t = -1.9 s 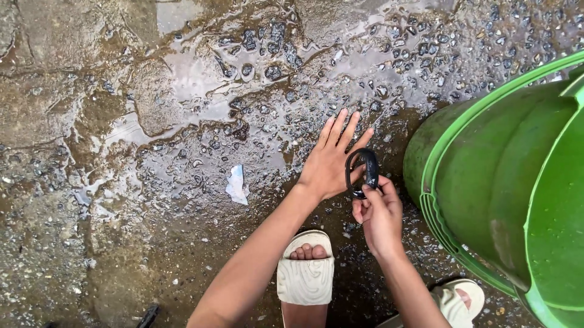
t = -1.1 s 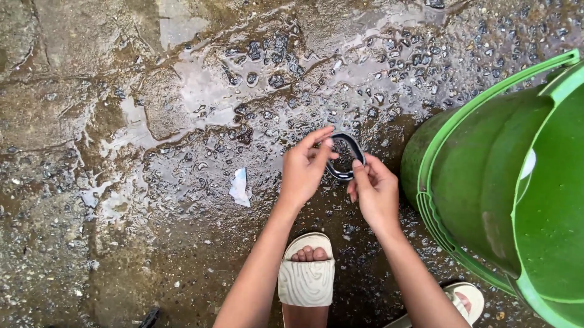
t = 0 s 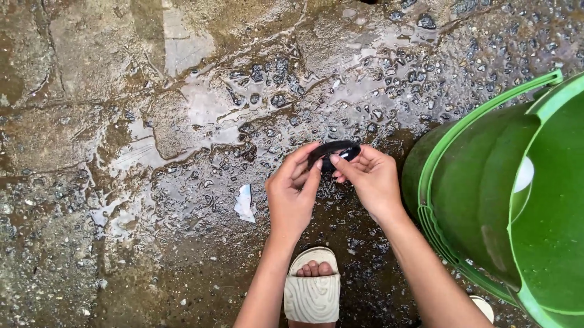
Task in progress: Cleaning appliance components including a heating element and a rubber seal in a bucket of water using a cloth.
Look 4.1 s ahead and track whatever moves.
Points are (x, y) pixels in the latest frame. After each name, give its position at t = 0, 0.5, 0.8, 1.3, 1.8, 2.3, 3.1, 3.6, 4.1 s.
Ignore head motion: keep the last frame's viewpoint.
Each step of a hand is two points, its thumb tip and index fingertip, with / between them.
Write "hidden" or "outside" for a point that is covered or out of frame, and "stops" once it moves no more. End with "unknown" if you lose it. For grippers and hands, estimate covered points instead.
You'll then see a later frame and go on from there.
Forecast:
black rubber seal ring: (333, 156) (334, 162) (346, 154) (449, 180) (471, 251) outside outside (551, 273) (444, 188)
white cloth with orange trim: hidden hidden hidden outside outside outside outside outside (583, 293)
left hand: (319, 167)/(316, 143) (312, 161)/(317, 140) (321, 159)/(327, 134) (419, 188)/(427, 148) (461, 259)/(449, 242) outside outside (542, 297)/(531, 241) (440, 213)/(427, 169)
right hand: (335, 160)/(339, 157) (354, 163)/(342, 175) (375, 211)/(358, 205) (513, 262)/(519, 266) (528, 276)/(541, 282) outside unknown

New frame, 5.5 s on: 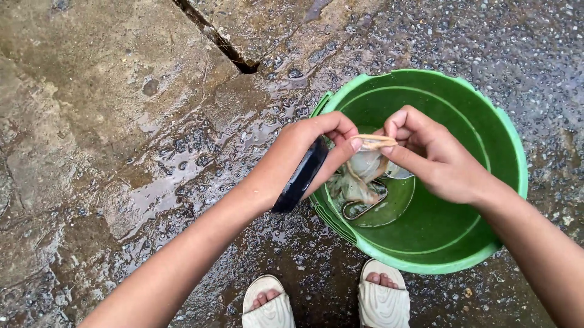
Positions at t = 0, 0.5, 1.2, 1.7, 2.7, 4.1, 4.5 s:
black rubber seal ring: (301, 174) (307, 147) (342, 108) (358, 133) (357, 155) (333, 172) (332, 204)
white cloth with orange trim: (363, 169) (373, 170) (388, 144) (385, 132) (373, 140) (374, 169) (358, 156)
left hand: (352, 149)/(353, 147) (338, 105)/(338, 114) (335, 126)/(334, 118) (369, 146)/(357, 129) (367, 174)/(352, 114) (323, 147)/(329, 139) (345, 152)/(343, 176)
right hand: (385, 155)/(385, 147) (369, 162)/(358, 160) (407, 131)/(387, 107) (378, 137)/(374, 110) (368, 136)/(359, 147) (364, 162)/(345, 153) (350, 171)/(338, 128)

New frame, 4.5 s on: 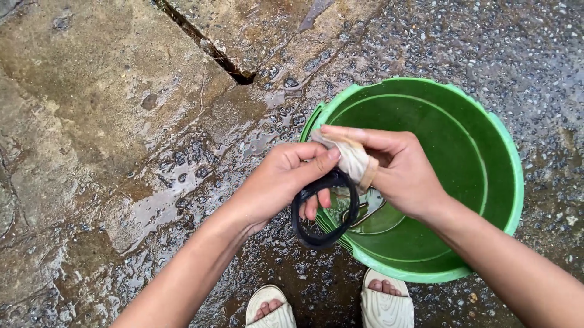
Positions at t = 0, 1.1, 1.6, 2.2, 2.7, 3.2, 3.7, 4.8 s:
black rubber seal ring: (324, 209) (339, 180) (339, 180) (336, 178) (319, 187) (326, 200) (331, 190) (351, 178)
white cloth with orange trim: (350, 157) (352, 157) (354, 165) (360, 157) (394, 144) (401, 160) (382, 160) (364, 168)
left hand: (334, 156)/(334, 179) (332, 138)/(331, 152) (327, 145)/(326, 161) (328, 148)/(327, 158) (311, 146)/(316, 128) (340, 172)/(346, 174) (337, 164)/(343, 149) (337, 142)/(336, 146)
right hand: (342, 173)/(327, 130) (350, 156)/(336, 137) (355, 156)/(332, 144) (354, 146)/(348, 154) (432, 105)/(365, 108) (493, 94)/(447, 142) (389, 162)/(378, 157) (361, 165)/(350, 173)

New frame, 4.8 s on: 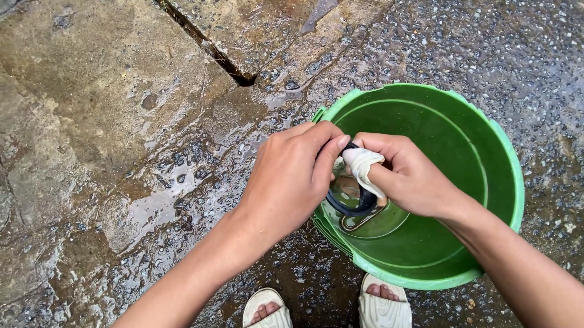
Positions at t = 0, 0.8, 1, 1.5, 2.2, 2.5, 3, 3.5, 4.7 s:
black rubber seal ring: (351, 180) (340, 179) (343, 189) (336, 179) (336, 188) (335, 185) (347, 178) (355, 182) (342, 168)
white cloth with orange trim: (364, 170) (361, 179) (363, 176) (359, 184) (353, 189) (381, 162) (392, 165) (368, 170) (368, 161)
left hand: (338, 144)/(338, 148) (329, 148)/(335, 154) (332, 152)/(336, 159) (325, 144)/(329, 157) (333, 151)/(332, 168) (325, 142)/(322, 155) (326, 145)/(332, 152) (334, 148)/(337, 153) (329, 155)/(323, 142)
right hand: (361, 167)/(350, 176) (367, 182)/(336, 173) (362, 174)/(350, 181) (365, 182)/(337, 173) (356, 182)/(348, 173) (380, 153)/(362, 124) (380, 152)/(359, 129) (367, 172)/(345, 161) (361, 155)/(344, 147)

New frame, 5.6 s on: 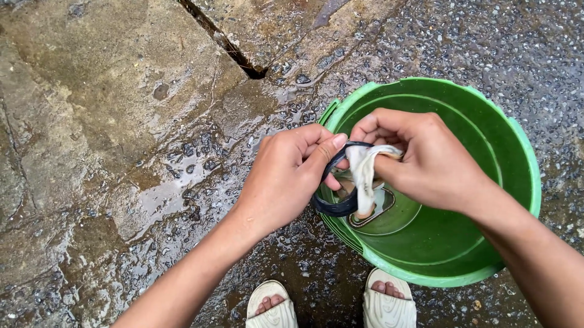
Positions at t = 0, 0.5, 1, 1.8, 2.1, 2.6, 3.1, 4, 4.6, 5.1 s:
black rubber seal ring: (341, 179) (336, 178) (342, 156) (351, 177) (344, 176) (342, 173) (301, 159) (278, 148) (373, 130) (377, 147)
white cloth with orange trim: (365, 173) (359, 172) (384, 161) (370, 170) (359, 170) (358, 170) (379, 144) (349, 153) (386, 138) (386, 137)
left hand: (341, 146)/(347, 158) (330, 150)/(334, 160) (322, 140)/(329, 119) (331, 141)/(333, 154) (334, 140)/(335, 151) (329, 137)/(333, 150) (280, 132)/(288, 138) (254, 149)/(259, 132) (383, 143)/(395, 87) (402, 143)/(419, 127)
right hand: (370, 165)/(355, 157) (372, 162)/(346, 150) (380, 152)/(366, 132) (365, 170)/(344, 158) (358, 166)/(347, 160) (355, 168)/(341, 159) (391, 130)/(360, 115) (372, 159)/(379, 160) (417, 144)/(406, 107) (473, 168)/(454, 170)

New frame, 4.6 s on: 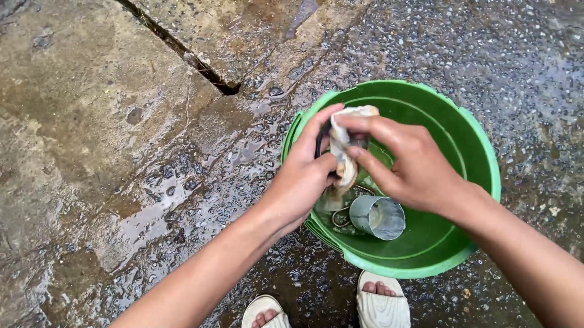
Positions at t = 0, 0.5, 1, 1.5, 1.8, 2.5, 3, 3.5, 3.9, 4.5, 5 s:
black rubber seal ring: (323, 146) (346, 158) (356, 163) (299, 139) (215, 182) (310, 157) (294, 152) (301, 160) (319, 168) (314, 170) (307, 188)
white cloth with orange trim: (344, 150) (346, 149) (349, 148) (319, 170) (312, 172) (344, 151) (306, 188) (315, 176) (311, 202) (325, 176) (325, 177)
left hand: (333, 156)/(338, 104) (367, 152)/(382, 135) (356, 180)/(364, 177) (307, 158)/(336, 128) (214, 200)/(208, 153) (310, 168)/(326, 116) (295, 158)/(297, 114) (302, 162)/(317, 123) (307, 155)/(329, 141) (301, 155)/(326, 133) (314, 150)/(323, 125)
right hand: (363, 154)/(346, 122) (431, 169)/(414, 172) (427, 168)/(418, 168) (335, 179)/(349, 170) (331, 166)/(331, 162) (361, 163)/(343, 140) (329, 210)/(308, 207) (332, 198)/(307, 183) (321, 220)/(301, 216) (340, 178)/(322, 165) (335, 182)/(317, 172)

